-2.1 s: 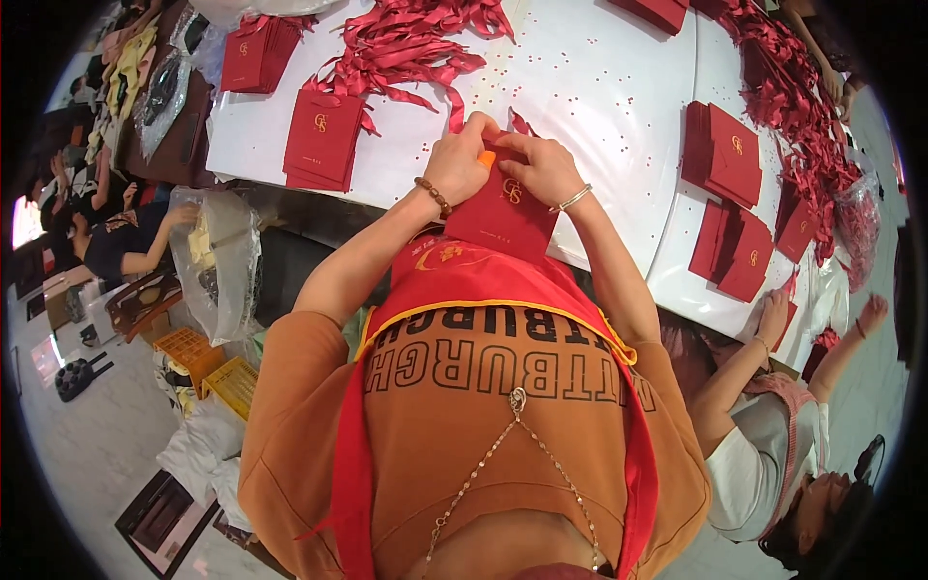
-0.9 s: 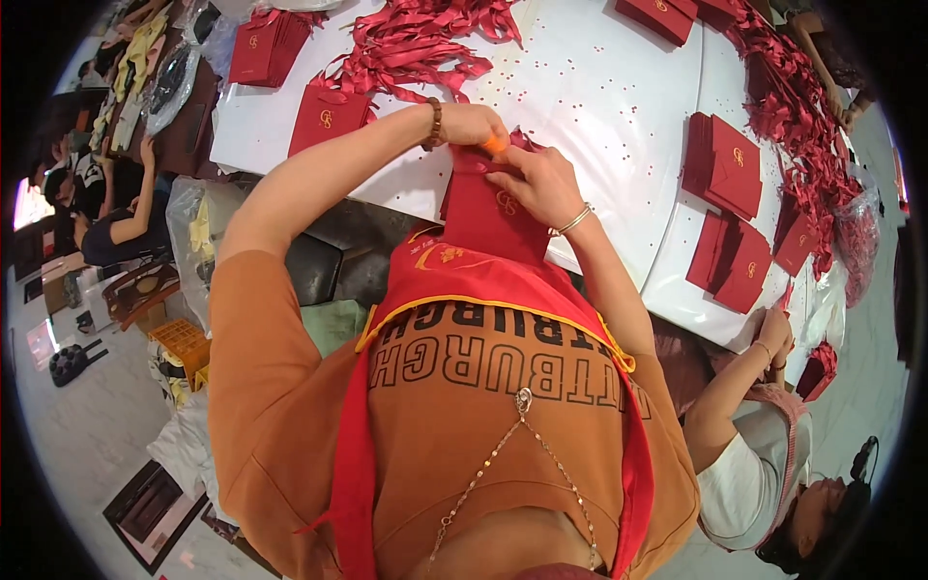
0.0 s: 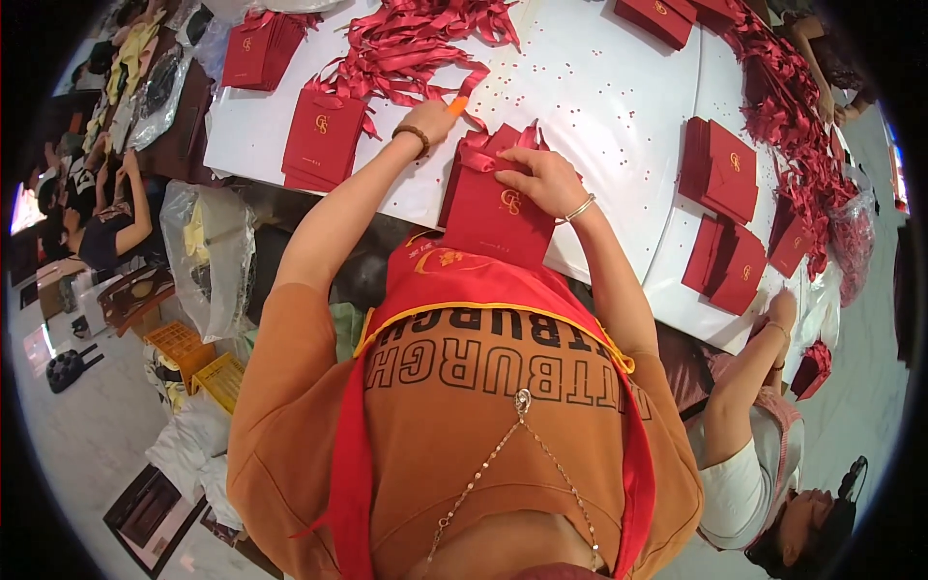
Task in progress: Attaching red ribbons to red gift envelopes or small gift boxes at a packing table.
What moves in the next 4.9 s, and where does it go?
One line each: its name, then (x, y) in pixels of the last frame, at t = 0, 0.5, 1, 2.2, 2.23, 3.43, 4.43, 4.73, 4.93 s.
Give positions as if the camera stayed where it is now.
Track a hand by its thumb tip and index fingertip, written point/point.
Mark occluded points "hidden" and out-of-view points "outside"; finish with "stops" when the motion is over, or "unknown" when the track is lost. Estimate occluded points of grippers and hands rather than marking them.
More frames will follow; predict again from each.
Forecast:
red gift bag with gold logo: (500, 204) (497, 200) (496, 207) (498, 216) (497, 216) (480, 213) (480, 206) stops
red satin ribbon: (476, 152) (463, 150) (478, 160) (460, 149) (459, 149) (475, 188) (479, 168) (487, 169) (478, 153)
left hand: (468, 104)/(456, 121) (474, 93)/(461, 92) (489, 151)/(492, 151) (514, 179)/(522, 161) (516, 180)/(524, 163) (503, 177)/(496, 179) (514, 145)/(516, 148) (517, 156)/(514, 161) (509, 115)/(505, 121)
right hand: (501, 175)/(501, 160) (494, 169)/(493, 153) (521, 189)/(532, 164) (525, 189)/(535, 173) (526, 189)/(536, 173) (516, 192)/(516, 183) (519, 190)/(524, 179) (514, 187)/(525, 163) (505, 197)/(517, 160)

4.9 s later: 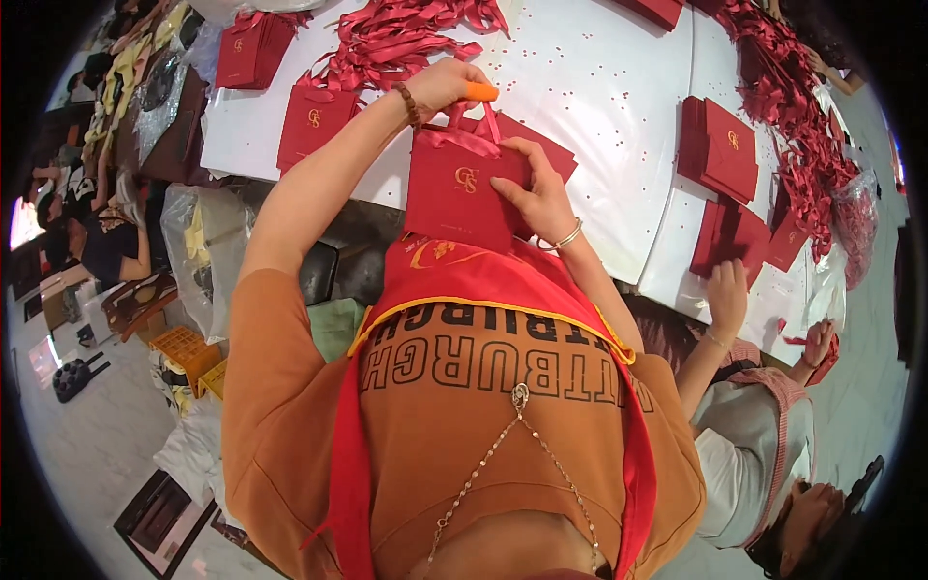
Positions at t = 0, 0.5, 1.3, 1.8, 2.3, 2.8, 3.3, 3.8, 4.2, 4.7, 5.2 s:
red gift bag with gold logo: (465, 190) (467, 192) (467, 197) (461, 201) (458, 196) (430, 175) (316, 144) (304, 146) hidden hidden hidden
red satin ribbon: (467, 139) (461, 141) (476, 167) (449, 189) (457, 155) hidden hidden hidden hidden hidden hidden
stack of red gift bags with ribbon handles: (315, 128) (315, 128) (315, 128) (315, 128) (315, 128) (315, 128) (315, 128) (307, 145) (355, 111) (331, 127) (368, 137)
left hand: (496, 99)/(493, 105) (446, 115)/(439, 118) (468, 184)/(463, 177) (494, 109)/(477, 112) (460, 65)/(452, 67) (418, 135)/(401, 115) (306, 115)/(298, 111) (309, 127)/(296, 112) (370, 144)/(356, 86) (330, 167)/(277, 118) (357, 165)/(349, 138)
right hand: (496, 181)/(506, 143) (499, 182)/(504, 146) (501, 182)/(507, 147) (493, 186)/(497, 148) (489, 187)/(491, 153) (474, 136)/(486, 115) (377, 166)/(378, 136) (354, 192)/(354, 163) (361, 142)/(366, 51) (363, 147)/(365, 63) (377, 148)/(376, 122)

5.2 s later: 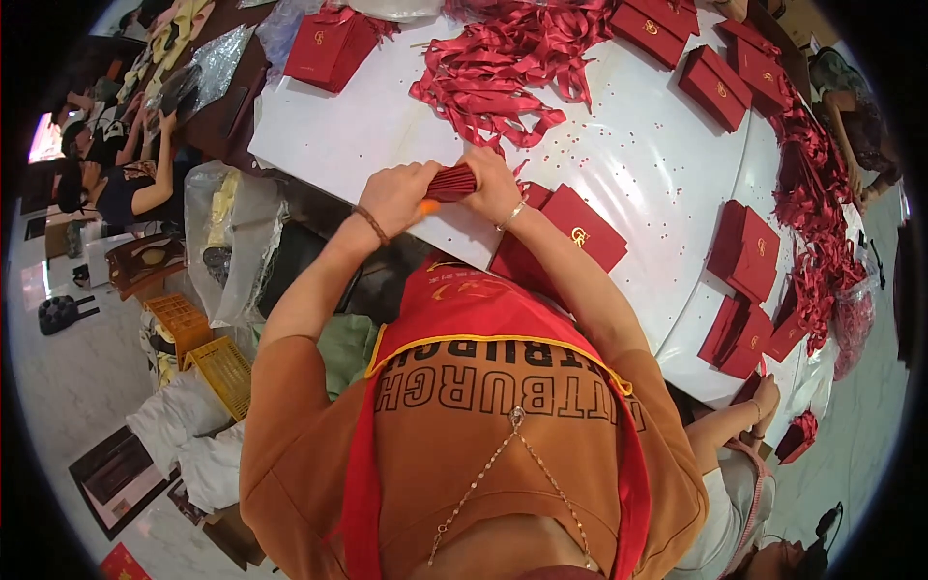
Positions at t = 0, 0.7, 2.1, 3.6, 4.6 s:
stack of red gift bags with ribbon handles: (451, 183) (352, 161) (364, 152) stops
red gift bag with gold logo: (573, 245) (573, 245) (551, 244) (557, 253) (557, 256)
red satin ribbon: hidden (472, 142) (473, 173) (467, 190) (469, 188)
left hand: (429, 204)/(429, 175) (343, 147)/(344, 144) (490, 236)/(488, 230) (540, 211)/(542, 203) (548, 209)/(550, 206)
right hand: (450, 191)/(456, 166) (505, 174)/(509, 152) (559, 228)/(580, 207) (552, 220)/(559, 205) (557, 223)/(560, 205)

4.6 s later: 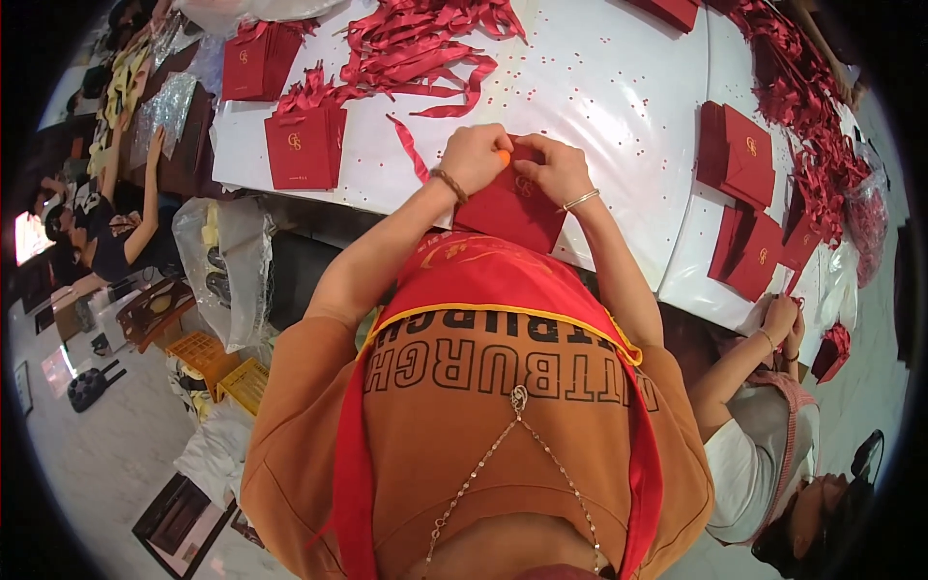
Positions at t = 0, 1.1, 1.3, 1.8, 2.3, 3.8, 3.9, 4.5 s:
red satin ribbon: (412, 151) (440, 190) (455, 175) (461, 143) (453, 136) (504, 133) stops
left hand: (502, 150)/(504, 147) (497, 155)/(478, 151) (508, 125)/(496, 127) (412, 121)/(391, 132) (386, 104)/(368, 102) (509, 165)/(512, 158) (511, 166)/(515, 158) (521, 162)/(521, 161)
right hand: (516, 163)/(516, 143) (504, 173)/(509, 164) (499, 176)/(504, 166) (504, 160)/(511, 147) (501, 161)/(510, 146) (533, 168)/(539, 154) stops

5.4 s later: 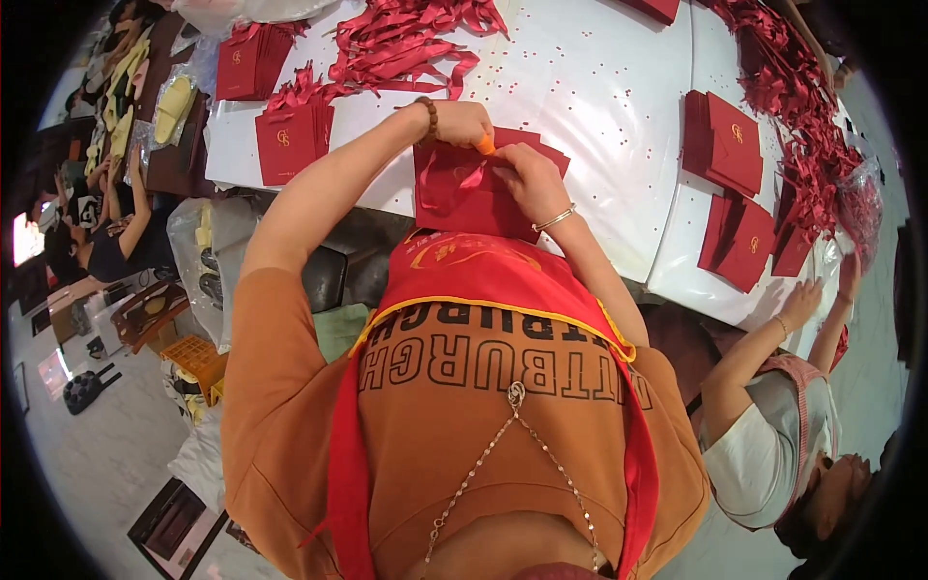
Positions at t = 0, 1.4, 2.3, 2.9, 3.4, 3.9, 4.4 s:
red gift bag with gold logo: (470, 190) (485, 178) (491, 179) (494, 176) (497, 184) stops
red satin ribbon: (461, 183) hidden (498, 108) (485, 103) (488, 111) (489, 112) hidden
red satin ribbon: (457, 80) (457, 80) (441, 98) (382, 101) (379, 136) (390, 145) (392, 142)
left hand: (487, 153)/(475, 157) (499, 144)/(506, 141) (419, 124)/(415, 118) (356, 105)/(373, 75) (456, 138)/(452, 134) (453, 178)/(470, 159) (465, 149)/(469, 132)
right hand: (499, 171)/(498, 155) (521, 167)/(524, 152) (495, 171)/(507, 131) (493, 141)/(497, 120) (492, 149)/(491, 129) (492, 150)/(496, 130) unknown

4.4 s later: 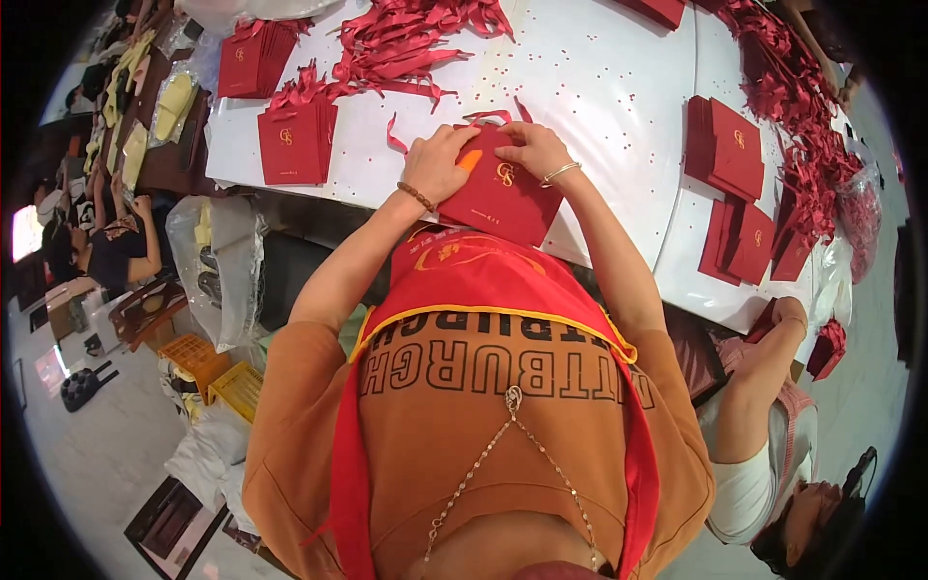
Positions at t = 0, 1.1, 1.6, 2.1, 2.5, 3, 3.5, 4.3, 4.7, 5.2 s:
red satin ribbon: hidden (497, 113) (493, 115) (499, 116) (503, 116) (506, 116) (511, 114) stops
red satin ribbon: (397, 142) (400, 146) (397, 144) (432, 167) (452, 164) (440, 166) (477, 130) (453, 156) (456, 155) (448, 161)
left hand: (470, 151)/(473, 134) (479, 144)/(477, 141) (475, 144)/(472, 135) (470, 145)/(464, 147) (480, 99)/(474, 109) (394, 138)/(381, 140) (479, 135)/(490, 122) (513, 158)/(516, 151) (513, 166)/(512, 159) (515, 163)/(512, 158)

